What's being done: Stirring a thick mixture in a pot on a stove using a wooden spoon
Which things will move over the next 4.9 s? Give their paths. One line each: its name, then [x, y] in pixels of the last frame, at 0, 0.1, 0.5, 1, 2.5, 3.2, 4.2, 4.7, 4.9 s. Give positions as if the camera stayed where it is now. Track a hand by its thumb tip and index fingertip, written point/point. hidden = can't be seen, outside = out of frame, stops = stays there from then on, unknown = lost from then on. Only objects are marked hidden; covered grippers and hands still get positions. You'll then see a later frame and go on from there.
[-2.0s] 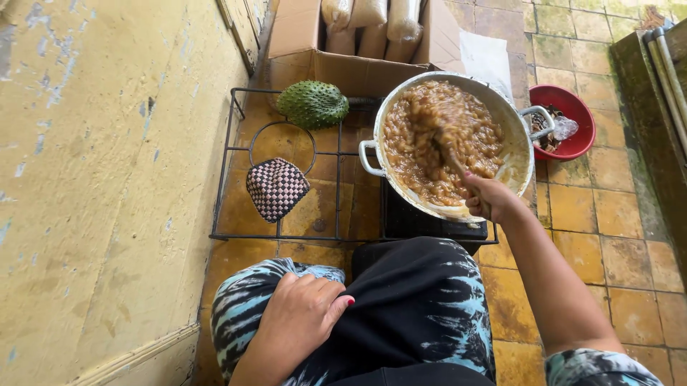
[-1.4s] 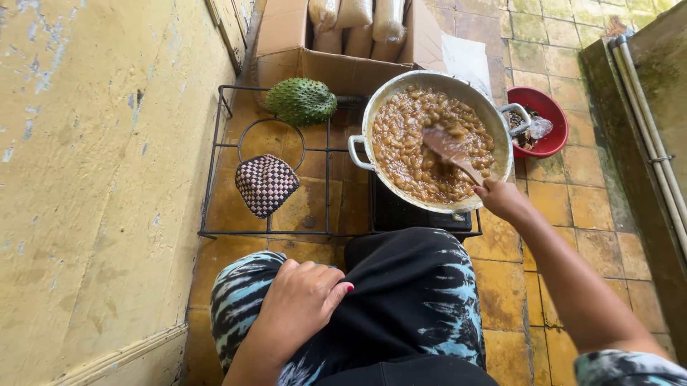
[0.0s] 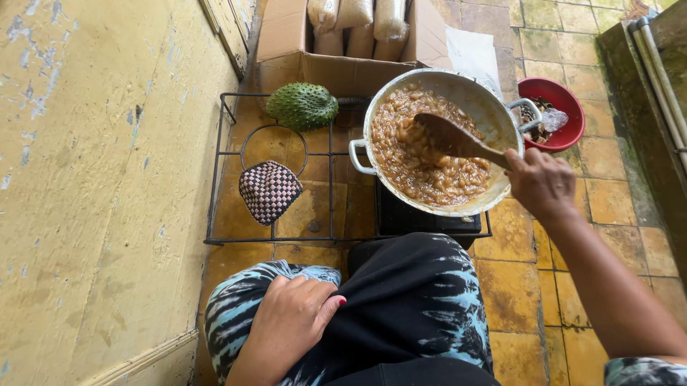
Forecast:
wooden spoon: [476, 147] [497, 140] [509, 184] [452, 145] [486, 137] [529, 185] [488, 150] [513, 162] [541, 168]
right hand: [509, 167]/[509, 150] [529, 156]/[534, 143] [522, 204]/[529, 207] [482, 167]/[484, 154] [501, 169]/[495, 173] [584, 195]/[576, 192] [502, 166]/[492, 179] [546, 177]/[557, 181] [576, 188]/[579, 202]

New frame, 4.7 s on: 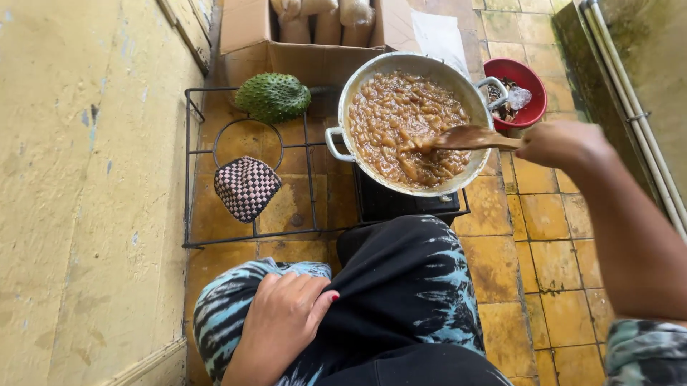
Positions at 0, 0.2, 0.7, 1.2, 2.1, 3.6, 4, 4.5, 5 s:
wooden spoon: [485, 139] [511, 143] [438, 112] [471, 136] [463, 151] [447, 131] [450, 149] [485, 174] [402, 149]
left hand: [335, 295]/[325, 290] [329, 296]/[317, 294] [329, 289]/[318, 286] [324, 292]/[311, 287] [335, 287]/[315, 293] [330, 282]/[316, 286] [335, 286]/[318, 294] [331, 296]/[316, 302] [338, 289]/[325, 288]
right hand: [517, 151]/[527, 154] [544, 159]/[548, 172] [466, 125]/[459, 110] [484, 155]/[485, 151] [470, 167]/[472, 162] [462, 144]/[451, 155] [473, 172]/[473, 179] [531, 181]/[522, 172] [409, 167]/[408, 177]

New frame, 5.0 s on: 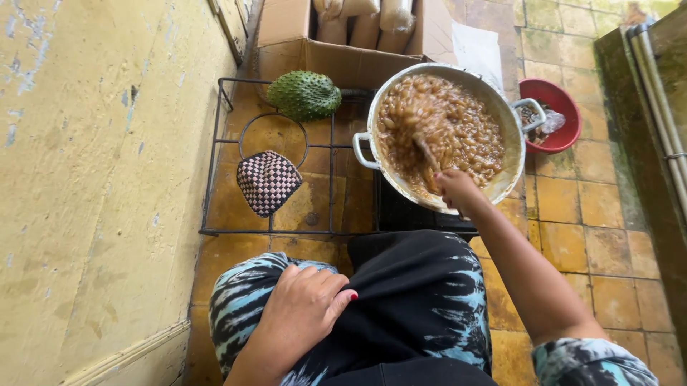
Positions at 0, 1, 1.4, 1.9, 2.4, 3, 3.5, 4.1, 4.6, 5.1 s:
wooden spoon: [430, 160] [535, 171] [459, 201] [445, 146] [483, 162] [491, 141] [548, 168] [469, 144] [493, 177] [489, 141]
left hand: [354, 296]/[340, 292] [342, 303]/[330, 302] [339, 304]/[324, 302] [341, 299]/[328, 299] [343, 301]/[330, 301] [341, 293]/[332, 289] [345, 296]/[332, 293] [344, 292]/[328, 296] [337, 299]/[320, 304] [346, 299]/[332, 296]
right hand: [436, 179]/[434, 189] [589, 179]/[583, 172] [495, 224]/[482, 210] [455, 157]/[438, 160] [516, 187]/[514, 184] [497, 164]/[500, 152] [578, 185]/[571, 182] [496, 161]/[492, 145] [504, 199]/[507, 205] [519, 158]/[511, 146]

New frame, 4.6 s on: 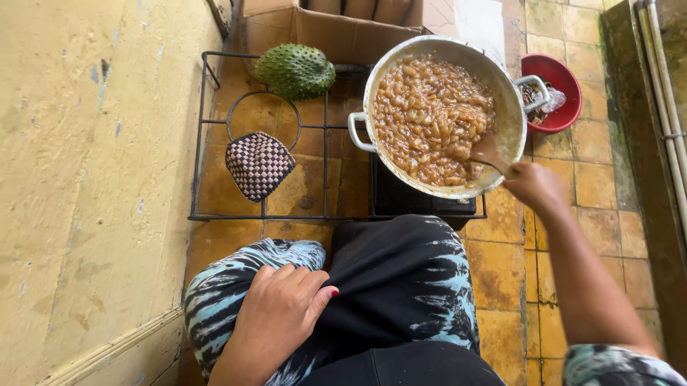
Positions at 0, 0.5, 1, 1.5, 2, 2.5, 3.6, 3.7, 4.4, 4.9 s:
wooden spoon: [494, 160] [492, 122] [477, 175] [461, 133] [466, 152] [544, 161] [483, 82] [470, 87] [489, 129] [509, 158]
left hand: [333, 290]/[316, 295] [343, 290]/[329, 287] [334, 292]/[320, 282] [340, 286]/[327, 278] [347, 286]/[333, 280] [341, 293]/[333, 280] [345, 279]/[337, 267] [344, 277]/[337, 266] [349, 278]/[337, 272] [354, 279]/[339, 279]
right hand: [505, 183]/[507, 189] [523, 140]/[515, 127] [489, 201]/[490, 189] [470, 143]/[459, 150] [485, 176]/[487, 169] [570, 170]/[579, 189] [514, 94]/[499, 87] [506, 92]/[488, 84] [518, 142]/[506, 125] [525, 183]/[524, 163]

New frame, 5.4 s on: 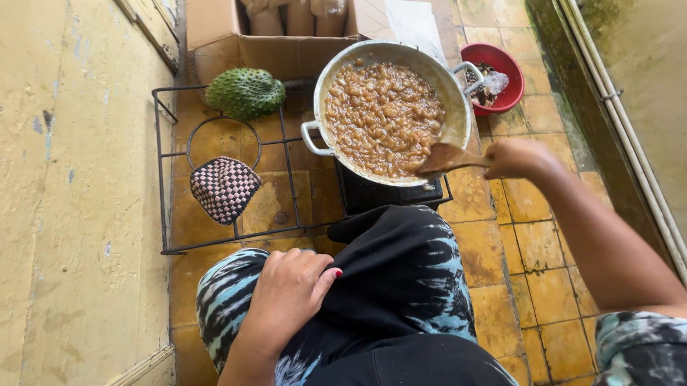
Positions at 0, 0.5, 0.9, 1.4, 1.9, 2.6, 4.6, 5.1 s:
wooden spoon: [465, 160] [475, 135] [413, 165] [457, 127] [425, 170] [448, 131] [459, 146] [459, 146]
left hand: [336, 270]/[326, 271] [336, 273]/[327, 274] [331, 274]/[323, 270] [326, 265]/[319, 260] [325, 271]/[316, 269] [322, 269]/[314, 266] unknown
right hand: [486, 178]/[493, 177] [520, 133]/[530, 137] [432, 181]/[433, 175] [483, 149]/[479, 156] [461, 181]/[453, 184] [462, 156]/[461, 174] [322, 284]/[320, 273] [316, 287]/[322, 277]

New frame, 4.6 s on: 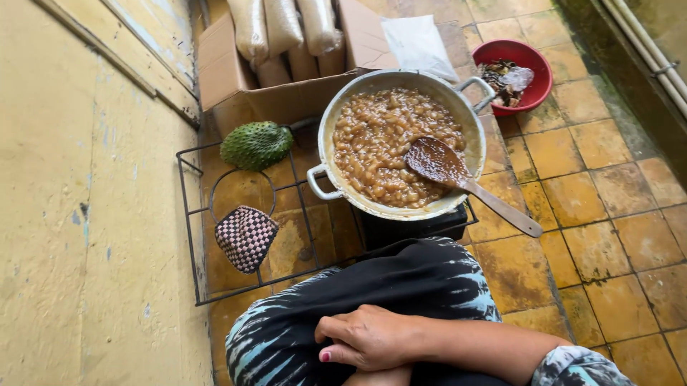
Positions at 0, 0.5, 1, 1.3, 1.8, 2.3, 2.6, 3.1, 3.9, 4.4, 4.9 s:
wooden spoon: [466, 183] [466, 183] [466, 183] [466, 183] [474, 165] [468, 114] [427, 93] [456, 95] [485, 111] [486, 144] [475, 163]
right hand: [322, 357]/[323, 341] [321, 355]/[327, 342] [324, 349]/[313, 333] [466, 205]/[483, 177] [497, 188]/[506, 182] [488, 135]/[500, 122] [455, 102]/[450, 98] [485, 111]/[483, 99] [511, 112]/[515, 119] [517, 153]/[518, 151] [509, 172]/[512, 175]

